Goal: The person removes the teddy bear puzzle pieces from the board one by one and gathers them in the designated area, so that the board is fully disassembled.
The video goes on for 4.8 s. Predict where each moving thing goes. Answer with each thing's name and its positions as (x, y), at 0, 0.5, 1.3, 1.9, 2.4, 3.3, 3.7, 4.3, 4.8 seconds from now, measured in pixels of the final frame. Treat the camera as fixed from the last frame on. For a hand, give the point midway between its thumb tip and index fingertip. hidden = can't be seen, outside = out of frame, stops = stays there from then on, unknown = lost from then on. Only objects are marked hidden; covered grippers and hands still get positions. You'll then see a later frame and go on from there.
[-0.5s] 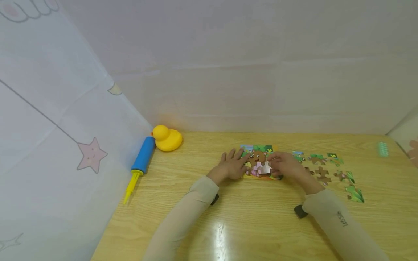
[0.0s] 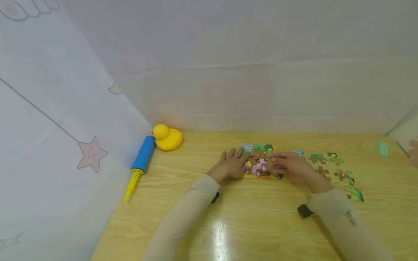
brown and pink puzzle piece: (266, 165) (275, 163) (298, 164) (312, 169) (324, 179) (330, 191) (330, 192) stops
right hand: (266, 158) (273, 156) (297, 157) (311, 161) (323, 172) (330, 182) (335, 181) (333, 175) (301, 163)

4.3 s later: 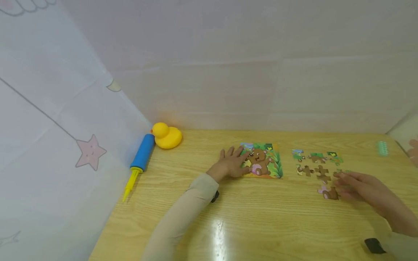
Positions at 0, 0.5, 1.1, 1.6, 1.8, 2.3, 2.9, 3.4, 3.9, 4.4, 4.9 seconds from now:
puzzle corner piece with yellow star: (250, 170) (250, 170) (250, 170) (250, 170) (250, 170) (249, 169) (250, 168) (250, 168) (257, 165) (270, 165) (289, 167)
right hand: (333, 175) (301, 162) (267, 158) (254, 156) (250, 159) (249, 164) (247, 163) (248, 162) (255, 158) (268, 158) (287, 161)

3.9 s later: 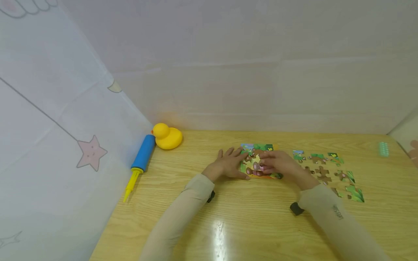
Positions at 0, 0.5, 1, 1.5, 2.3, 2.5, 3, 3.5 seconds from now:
puzzle corner piece with yellow star: (257, 166) (270, 165) (289, 168) (303, 172) (307, 185) (308, 186) stops
right hand: (255, 159) (269, 159) (288, 162) (301, 164) (305, 177) (305, 179) (306, 180) (310, 181)

